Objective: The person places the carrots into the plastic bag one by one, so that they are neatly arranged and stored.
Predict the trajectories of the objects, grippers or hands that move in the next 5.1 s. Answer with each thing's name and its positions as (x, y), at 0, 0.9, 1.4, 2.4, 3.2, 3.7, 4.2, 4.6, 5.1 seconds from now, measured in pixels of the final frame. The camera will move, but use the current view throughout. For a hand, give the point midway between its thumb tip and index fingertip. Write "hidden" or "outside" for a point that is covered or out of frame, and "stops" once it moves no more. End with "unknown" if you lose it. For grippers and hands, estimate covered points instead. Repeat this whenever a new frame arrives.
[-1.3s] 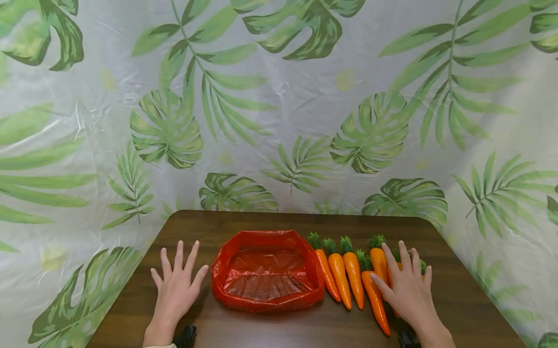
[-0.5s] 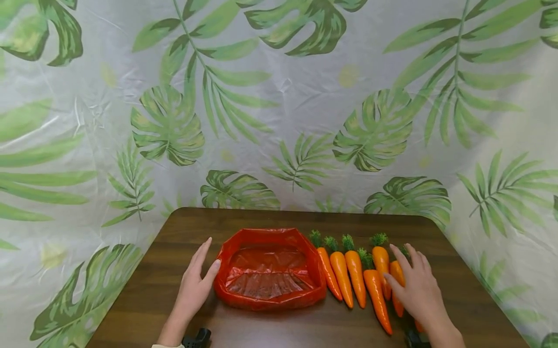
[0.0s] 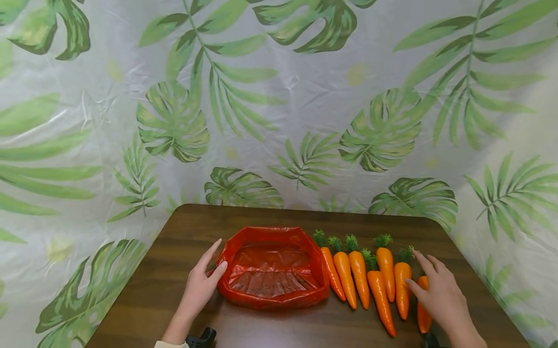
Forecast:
orange carrot with green top: (424, 304) (427, 304) (428, 302) (423, 291) (414, 285) (404, 278) (390, 270) (375, 264) (351, 258)
right hand: (410, 264) (419, 276) (420, 278) (420, 268) (407, 258) (399, 252) (386, 245) (371, 240) (349, 236)

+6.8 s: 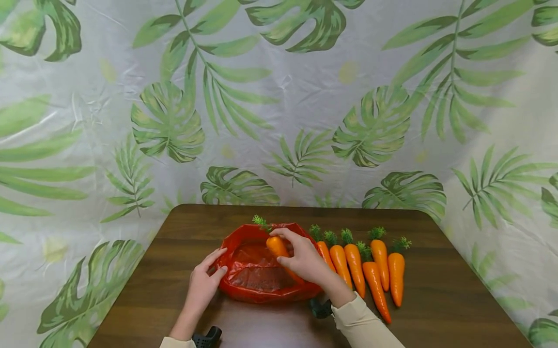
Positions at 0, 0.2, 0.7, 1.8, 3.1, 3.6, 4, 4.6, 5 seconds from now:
orange carrot with green top: (282, 254) (276, 256) (269, 264) (263, 286) (264, 285) (264, 284) (270, 285) stops
right hand: (277, 246) (273, 251) (266, 262) (265, 283) (265, 280) (266, 276) (269, 269) (286, 254) (303, 249)

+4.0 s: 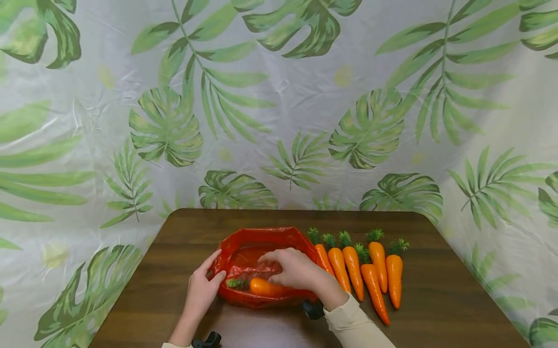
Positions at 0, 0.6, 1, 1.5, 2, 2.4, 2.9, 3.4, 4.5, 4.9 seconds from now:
right hand: (267, 271) (284, 255) (301, 251) (325, 253) (359, 257) (382, 254) (390, 258) (393, 263) (394, 267) (395, 268)

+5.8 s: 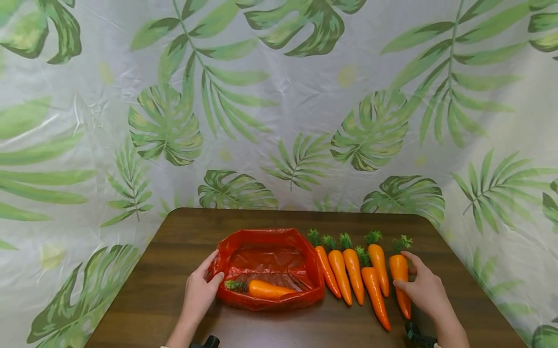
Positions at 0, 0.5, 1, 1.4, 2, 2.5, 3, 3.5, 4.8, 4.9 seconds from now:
orange carrot with green top: (401, 282) (397, 275) (382, 268) (370, 263) (352, 259) (338, 252) (322, 248) (303, 246) (274, 264) (273, 264)
right hand: (400, 264) (396, 258) (381, 252) (367, 247) (351, 241) (336, 238) (320, 233) (301, 235) (275, 260) (274, 261)

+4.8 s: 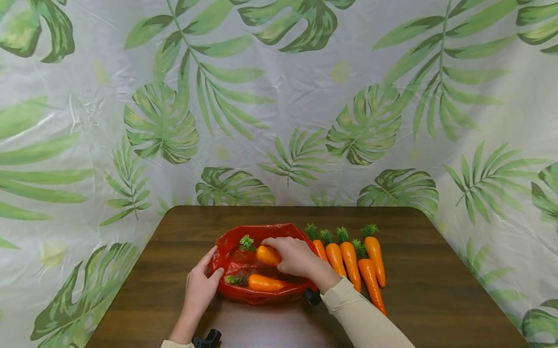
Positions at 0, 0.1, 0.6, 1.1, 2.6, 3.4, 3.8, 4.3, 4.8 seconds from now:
right hand: (273, 254) (273, 255) (269, 262) (267, 263) (273, 250) (304, 232) (327, 228) (354, 227) (369, 233)

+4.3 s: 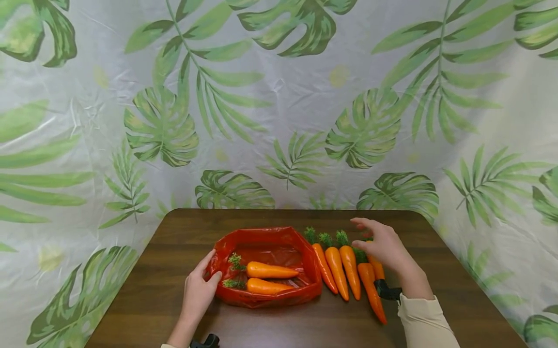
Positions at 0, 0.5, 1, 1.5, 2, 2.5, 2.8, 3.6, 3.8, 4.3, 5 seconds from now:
orange carrot with green top: (377, 268) (377, 268) (374, 261) (373, 261) (376, 261) (379, 258) (380, 255) (369, 248) (361, 244) (340, 236) (320, 235)
right hand: (354, 230) (369, 237) (374, 244) (373, 246) (374, 248) (377, 245) (377, 240) (365, 232) (358, 228) (338, 223) (318, 223)

